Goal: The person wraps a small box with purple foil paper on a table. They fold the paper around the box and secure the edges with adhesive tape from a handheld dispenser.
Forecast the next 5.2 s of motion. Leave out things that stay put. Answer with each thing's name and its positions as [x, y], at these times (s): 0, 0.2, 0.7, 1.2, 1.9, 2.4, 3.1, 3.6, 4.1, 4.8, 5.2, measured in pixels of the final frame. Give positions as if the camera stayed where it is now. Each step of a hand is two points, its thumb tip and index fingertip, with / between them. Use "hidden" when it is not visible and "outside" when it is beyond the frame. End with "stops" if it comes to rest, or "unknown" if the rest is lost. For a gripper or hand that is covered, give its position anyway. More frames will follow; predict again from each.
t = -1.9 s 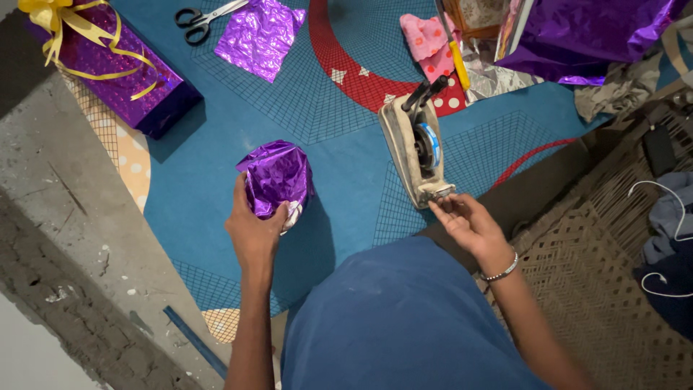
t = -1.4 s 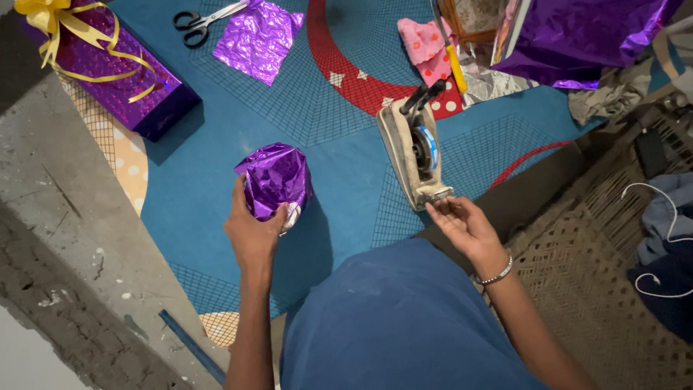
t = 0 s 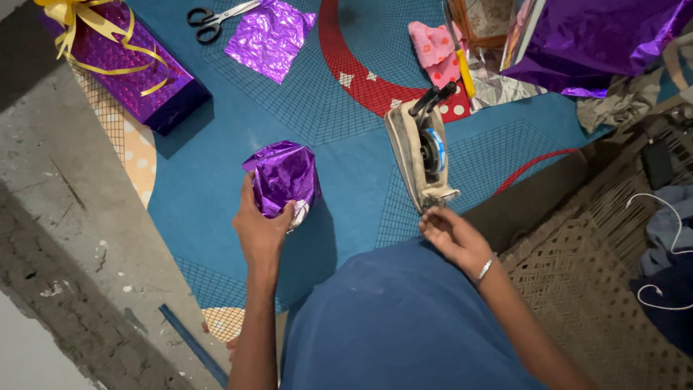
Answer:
small box wrapped in purple foil: [284, 182] [282, 182] [281, 185] [273, 184] [264, 189] [268, 191] stops
piece of clear adhesive tape: [428, 213] [412, 223] [347, 211] [289, 193] [274, 179] [274, 190] hidden hidden hidden hidden hidden
left hand: [292, 202]/[251, 171] [291, 206]/[250, 173] [285, 198]/[250, 180] [275, 197]/[246, 180] [280, 196]/[246, 181] [268, 198]/[245, 185] [281, 225]/[252, 194] [288, 229]/[252, 195] [282, 213]/[249, 191] [275, 211]/[246, 195] [277, 211]/[249, 198]
right hand: [435, 208]/[432, 210] [416, 221]/[412, 224] [346, 219]/[346, 221] [289, 200]/[290, 194] [278, 184]/[273, 173] [280, 193]/[274, 187] [289, 210]/[285, 211] [292, 213]/[286, 211] [291, 207]/[281, 207] [285, 207]/[265, 192] [282, 206]/[276, 194]

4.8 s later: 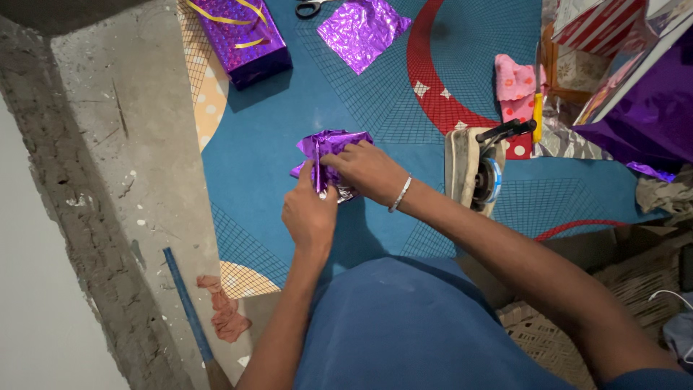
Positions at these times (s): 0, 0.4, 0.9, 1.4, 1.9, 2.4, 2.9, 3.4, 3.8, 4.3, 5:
small box wrapped in purple foil: [329, 165] [330, 165] [329, 166] [330, 165] [340, 166] [345, 160] stops
left hand: [331, 182]/[309, 158] [332, 183]/[310, 162] [332, 184]/[312, 161] [332, 186]/[311, 160] [333, 185]/[309, 159] [333, 180]/[311, 150] [331, 178]/[326, 159] [329, 176]/[321, 161] [325, 213]/[329, 149] [317, 191]/[329, 176] [323, 188]/[333, 174]
right hand: [340, 182]/[326, 161] [337, 180]/[335, 167] [341, 177]/[338, 165] [338, 183]/[334, 170] [384, 187]/[365, 158] [384, 194]/[362, 160] [369, 184]/[369, 151] [392, 173]/[395, 163] [402, 171]/[382, 150] [387, 177]/[376, 165] [381, 173]/[370, 165]

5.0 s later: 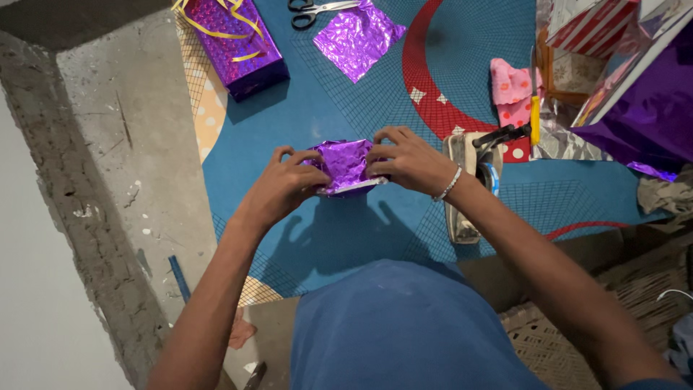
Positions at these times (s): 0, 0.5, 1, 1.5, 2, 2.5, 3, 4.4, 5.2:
left hand: [321, 195]/[330, 182] [311, 189]/[318, 179] [332, 210]/[309, 172] [342, 198]/[312, 161] [347, 193]/[291, 159] [346, 204]/[337, 179] [340, 208]/[332, 175] [332, 173]/[320, 163] [333, 183]/[324, 177]
right hand: [378, 178]/[367, 171] [386, 178]/[376, 167] [380, 194]/[385, 149] [368, 197]/[386, 144] [370, 204]/[393, 149] [377, 201]/[380, 175] [379, 191]/[376, 170] [379, 170]/[381, 165] [378, 169]/[390, 162]

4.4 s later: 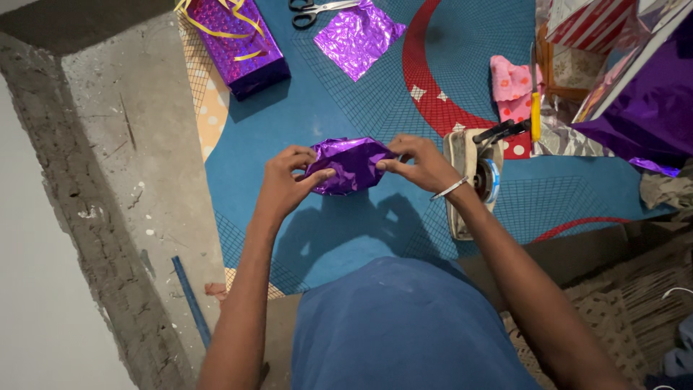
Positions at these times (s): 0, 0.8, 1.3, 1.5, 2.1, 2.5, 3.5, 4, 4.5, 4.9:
left hand: [332, 172]/[320, 162] [332, 182]/[323, 175] [325, 164]/[323, 168] [331, 173]/[321, 156] [336, 181]/[305, 152] [327, 168]/[309, 151] [331, 158]/[310, 139] [328, 154]/[317, 156] [328, 158]/[314, 163] [343, 160]/[318, 158]
right hand: [379, 168]/[380, 164] [378, 167]/[390, 160] [386, 159]/[389, 161] [389, 155]/[389, 150] [382, 166]/[393, 138] [378, 151]/[380, 141] [376, 150]/[379, 145] [378, 151]/[387, 145] [378, 151]/[387, 140] [370, 154]/[386, 136]

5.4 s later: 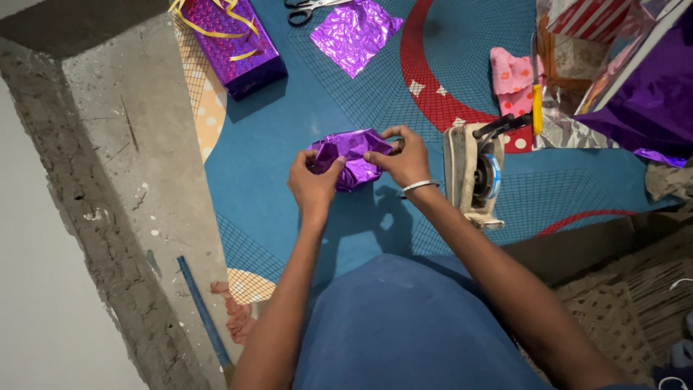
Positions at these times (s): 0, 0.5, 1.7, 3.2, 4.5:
left hand: [342, 157]/[321, 157] [337, 155]/[324, 162] [336, 147]/[324, 138] [332, 150]/[328, 148] [348, 166]/[335, 146]
right hand: [365, 155]/[381, 138] [368, 150]/[378, 140] [370, 144]/[378, 137] [372, 139]/[380, 141] [374, 148]/[366, 140]

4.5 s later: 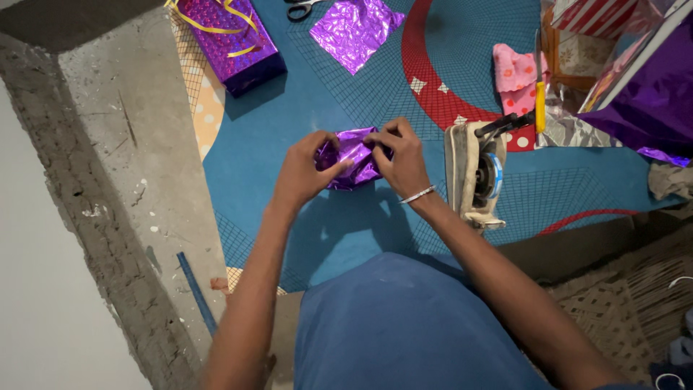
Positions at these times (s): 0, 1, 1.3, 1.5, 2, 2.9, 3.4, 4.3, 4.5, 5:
left hand: [349, 164]/[336, 143] [323, 162]/[331, 157] [324, 161]/[335, 155] [321, 165]/[335, 156] [321, 168]/[329, 162] [319, 165]/[329, 156] [315, 161]/[319, 155] [339, 159]/[322, 132] [340, 156]/[321, 128] [330, 140]/[326, 145]
right hand: [375, 146]/[367, 138] [369, 171]/[365, 144] [390, 159]/[367, 146] [389, 154]/[381, 146] [382, 161]/[371, 152] [383, 158]/[378, 153] [391, 151]/[388, 146] [369, 153]/[376, 138] [369, 148]/[378, 123] [372, 139]/[375, 135]

